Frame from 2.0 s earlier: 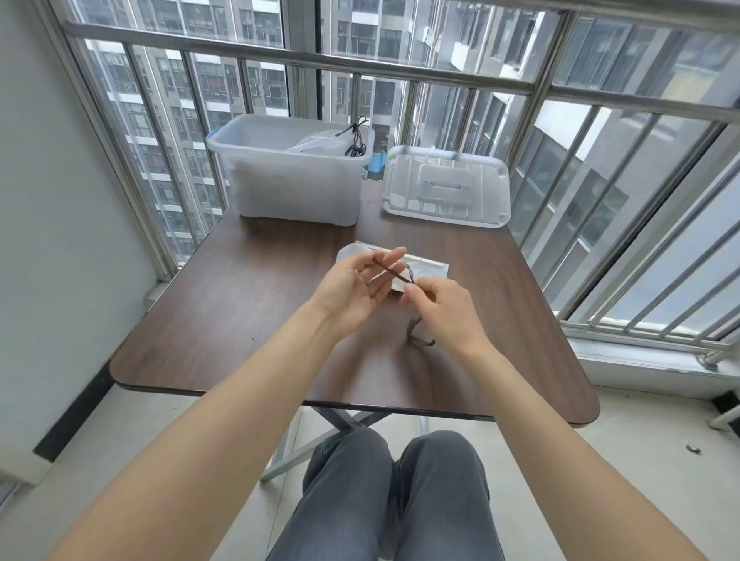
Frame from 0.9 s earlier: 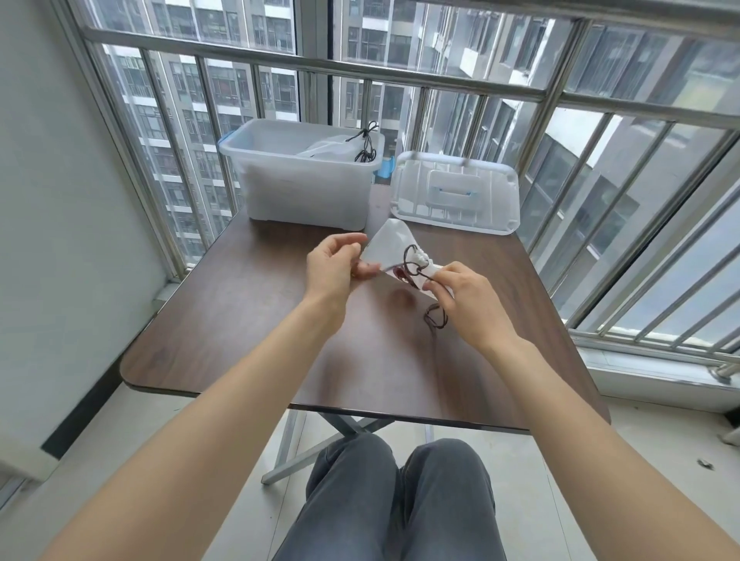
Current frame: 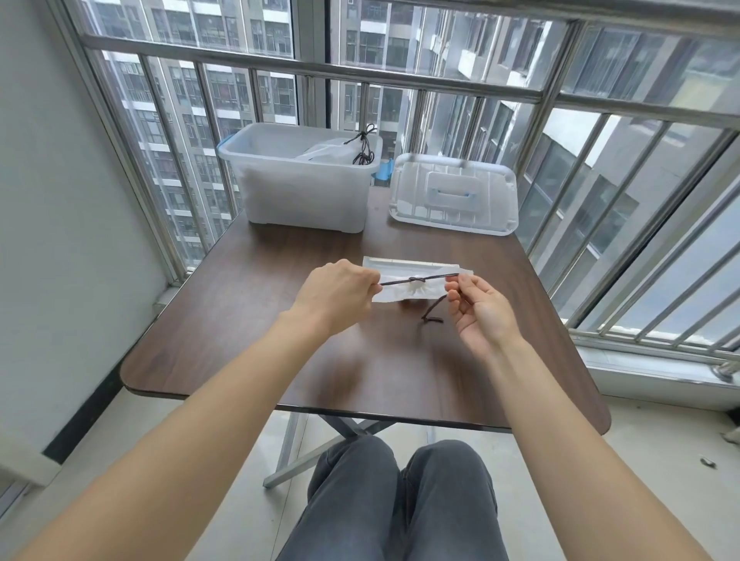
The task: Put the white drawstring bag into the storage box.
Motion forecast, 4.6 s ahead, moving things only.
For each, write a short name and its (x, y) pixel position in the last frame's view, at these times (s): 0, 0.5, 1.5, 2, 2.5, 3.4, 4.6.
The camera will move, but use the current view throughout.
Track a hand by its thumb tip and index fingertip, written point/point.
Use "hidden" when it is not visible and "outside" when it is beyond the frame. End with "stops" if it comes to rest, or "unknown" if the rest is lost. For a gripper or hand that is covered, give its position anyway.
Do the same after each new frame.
white drawstring bag: (414, 281) (411, 283) (402, 292) (399, 302) (403, 312) (400, 306) (394, 314)
left hand: (374, 275)/(358, 287) (356, 275)/(346, 287) (402, 276)/(416, 280) (396, 288)/(412, 276) (403, 286)/(426, 278) (399, 274)/(376, 262) (373, 254)/(378, 259)
right hand: (457, 275)/(451, 278) (460, 282)/(459, 282) (431, 277)/(424, 271) (419, 280)/(412, 263) (410, 285)/(399, 287) (411, 269)/(409, 270) (423, 265)/(422, 265)

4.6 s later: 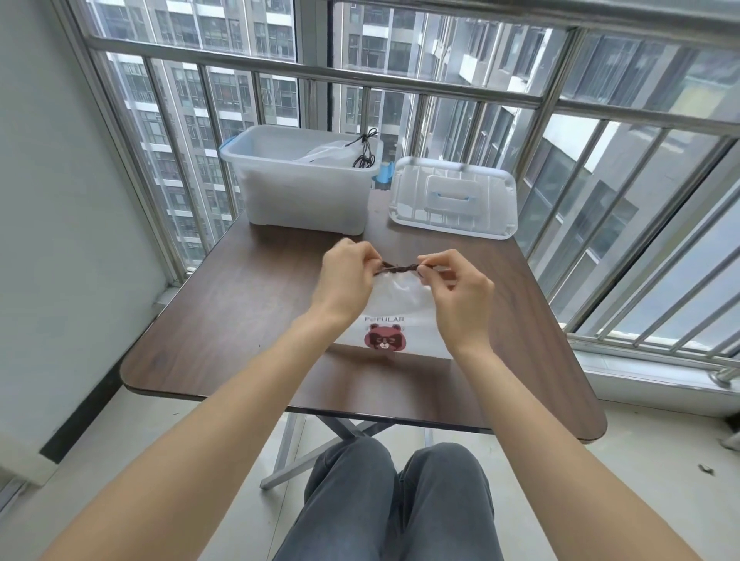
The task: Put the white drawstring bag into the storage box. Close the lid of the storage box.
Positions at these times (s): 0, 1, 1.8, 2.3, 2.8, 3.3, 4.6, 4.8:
white drawstring bag: (393, 316) (398, 263) (405, 206) (339, 154) (326, 161) (339, 177) (295, 170) (295, 170)
left hand: (373, 256)/(377, 261) (415, 242)/(426, 252) (365, 210)/(377, 220) (270, 127)/(265, 114) (294, 123)/(293, 123) (324, 167)/(318, 164) (454, 213)/(447, 173) (455, 208)/(450, 157)
right hand: (422, 267)/(420, 268) (413, 234)/(411, 235) (456, 192)/(446, 193) (397, 147)/(409, 143) (351, 133)/(356, 136) (347, 171)/(352, 171) (511, 212)/(512, 208) (511, 210)/(508, 212)

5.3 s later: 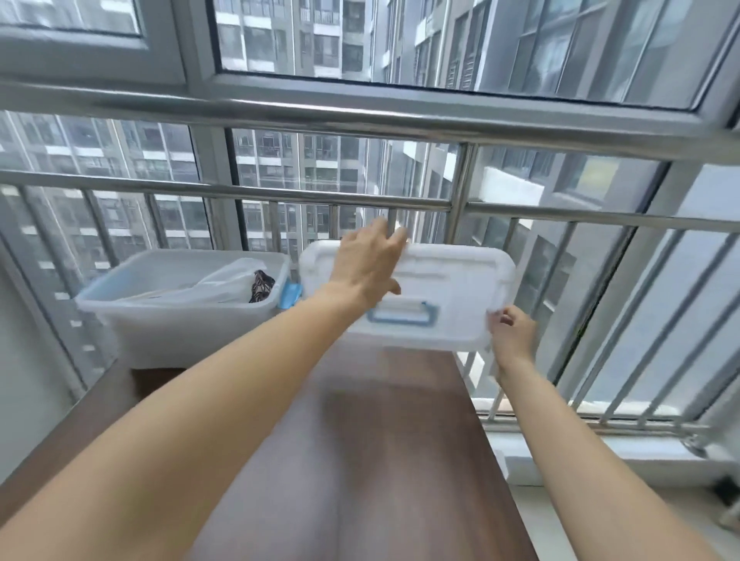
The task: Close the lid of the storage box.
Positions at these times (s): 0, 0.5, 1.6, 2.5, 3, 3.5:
translucent box lid with blue handle: (405, 296) (300, 250) (189, 275) (195, 275) (200, 274) (204, 273)
left hand: (399, 285)/(394, 238) (237, 274)/(275, 256) (198, 308)/(204, 281) (206, 296)/(207, 286) (127, 261)/(111, 251) (133, 272)/(114, 276)
right hand: (489, 315)/(482, 316) (425, 255)/(404, 272) (266, 274)/(274, 272) (262, 286)/(284, 289) (275, 281)/(276, 267) (240, 275)/(254, 267)

